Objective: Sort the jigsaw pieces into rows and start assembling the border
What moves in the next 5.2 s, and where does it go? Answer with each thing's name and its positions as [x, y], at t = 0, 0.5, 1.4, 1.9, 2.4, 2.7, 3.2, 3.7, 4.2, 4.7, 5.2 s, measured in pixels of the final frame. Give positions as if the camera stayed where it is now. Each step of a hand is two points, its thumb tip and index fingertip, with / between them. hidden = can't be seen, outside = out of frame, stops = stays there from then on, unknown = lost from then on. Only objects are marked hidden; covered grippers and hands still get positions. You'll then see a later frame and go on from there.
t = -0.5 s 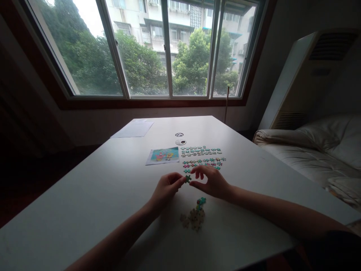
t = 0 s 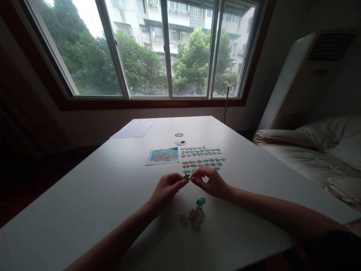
green jigsaw edge piece: [187, 177] [188, 183] [189, 176] [204, 153] [204, 153] [205, 153] [205, 148] [209, 146] stops
teal jigsaw edge piece: [201, 200] [201, 200] [201, 200] [201, 200] [193, 198] [189, 197] [179, 191] [178, 191] stops
teal and yellow jigsaw piece: [199, 208] [199, 208] [199, 208] [196, 205] [194, 203] stops
left hand: [189, 180]/[185, 186] [188, 184]/[187, 188] [188, 185]/[189, 185] [188, 203]/[204, 201] [192, 203]/[194, 200] [185, 196]/[193, 196] [177, 185]/[179, 188] [173, 185]/[179, 187] [178, 190]/[178, 188] [174, 190]/[178, 188] [172, 189]/[177, 188]
right hand: [193, 179]/[192, 181] [192, 186]/[193, 186] [196, 177]/[196, 177] [210, 156]/[209, 156] [210, 156]/[210, 156] [211, 156]/[210, 156] [209, 151]/[208, 151] [210, 146]/[211, 146] [206, 149]/[206, 148] [199, 183]/[198, 184] [199, 187]/[198, 189]

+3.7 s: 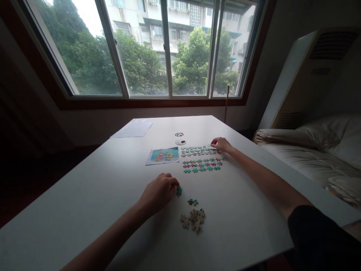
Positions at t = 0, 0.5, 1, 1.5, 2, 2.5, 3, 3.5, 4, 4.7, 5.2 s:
teal jigsaw edge piece: [179, 191] [179, 189] [179, 188] [179, 189] [184, 187] [190, 185] [192, 182] [196, 165] [202, 155] [215, 142] [222, 144]
left hand: [174, 186]/[180, 188] [179, 191]/[179, 189] [175, 191]/[179, 189] [173, 190]/[178, 189] [175, 191]/[176, 191] [188, 189]/[188, 186] [188, 180]/[189, 185] [186, 175]/[187, 180] [181, 183]/[187, 184] [187, 191]/[191, 190] [184, 185]/[190, 184]
right hand: [211, 146]/[212, 145] [208, 149]/[207, 148] [201, 184]/[199, 185] [201, 188]/[200, 189] [201, 187]/[199, 188] [198, 187]/[193, 183] [197, 184]/[197, 184] [202, 166]/[202, 167] [207, 156]/[206, 156] [218, 142]/[218, 142] [225, 143]/[225, 144]

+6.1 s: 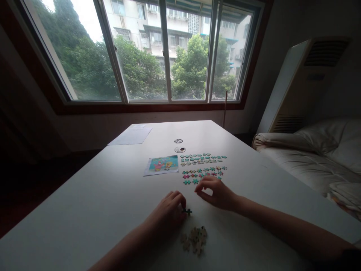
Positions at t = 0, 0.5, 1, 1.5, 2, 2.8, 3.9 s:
teal and yellow jigsaw piece: [188, 212] [192, 205] [192, 202] [214, 166] [219, 171] [231, 175] [232, 178]
left hand: [181, 214]/[184, 211] [184, 209]/[188, 206] [188, 205]/[189, 205] [187, 216]/[194, 214] [189, 221]/[196, 223] [190, 217]/[197, 221] [201, 231]/[193, 226]
right hand: [199, 192]/[197, 194] [198, 208]/[196, 208] [198, 204]/[197, 203] [221, 169]/[220, 168] [224, 172]/[225, 172] [236, 176]/[235, 176] [212, 231]/[208, 220]

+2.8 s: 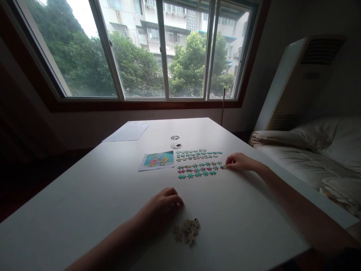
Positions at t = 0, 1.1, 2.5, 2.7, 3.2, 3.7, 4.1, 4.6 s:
red and teal jigsaw piece: hidden [193, 211] [195, 175] [209, 157] [211, 157] [220, 165] [222, 169] [224, 173]
left hand: [178, 204]/[184, 208] [188, 218]/[181, 213] [178, 192]/[177, 198] stops
right hand: [227, 167]/[226, 167] [199, 217]/[196, 208] [203, 177]/[200, 177] [215, 160]/[213, 159] [217, 159]/[216, 159] [223, 166]/[224, 166] [226, 170]/[226, 170] [227, 168]/[227, 168]

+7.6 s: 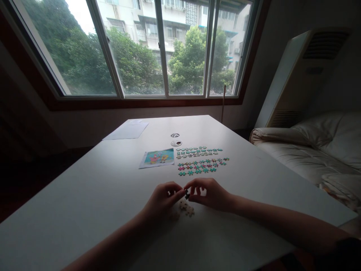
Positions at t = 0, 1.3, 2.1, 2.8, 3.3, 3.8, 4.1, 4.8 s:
dark patterned jigsaw edge piece: [187, 194] [208, 153] [219, 153] stops
pink-red jigsaw piece: [190, 212] [190, 212] [190, 212] [191, 209] [187, 198] [184, 192] [184, 191] [198, 165]
left hand: [185, 191]/[184, 197] [180, 193]/[178, 199] [179, 193]/[177, 199] [177, 193]/[175, 199] [182, 199]/[183, 203] [183, 193]/[181, 198] [182, 191]/[181, 197] [177, 199]/[179, 199]
right hand: [190, 200]/[186, 191] [209, 156]/[209, 152] [221, 154]/[219, 152] [194, 216]/[192, 210] [191, 201]/[190, 201] [190, 194]/[188, 192] [191, 194]/[191, 192] [204, 166]/[203, 166]

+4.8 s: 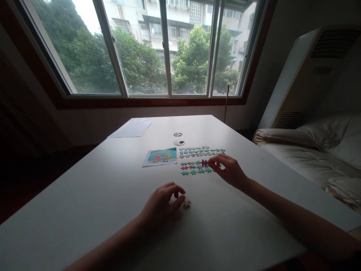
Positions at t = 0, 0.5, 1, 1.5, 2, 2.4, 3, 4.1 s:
pink-red jigsaw piece: [205, 163] [228, 162] [232, 162] [232, 163] [232, 162] [232, 162] [232, 162] hidden
yellow-green jigsaw piece: [187, 203] [185, 199] [187, 200] [187, 200] [183, 183] [185, 184] [189, 187] [208, 161]
left hand: [182, 197]/[184, 196] [185, 204]/[189, 197] [186, 204]/[189, 199] [186, 205]/[189, 199] [184, 184]/[184, 186] unknown
right hand: [210, 165]/[209, 164] [230, 163]/[231, 163] [234, 163]/[234, 163] [233, 164]/[234, 164] [229, 160]/[230, 161] [201, 183]/[200, 184] [192, 193]/[195, 188] [214, 162]/[213, 163]

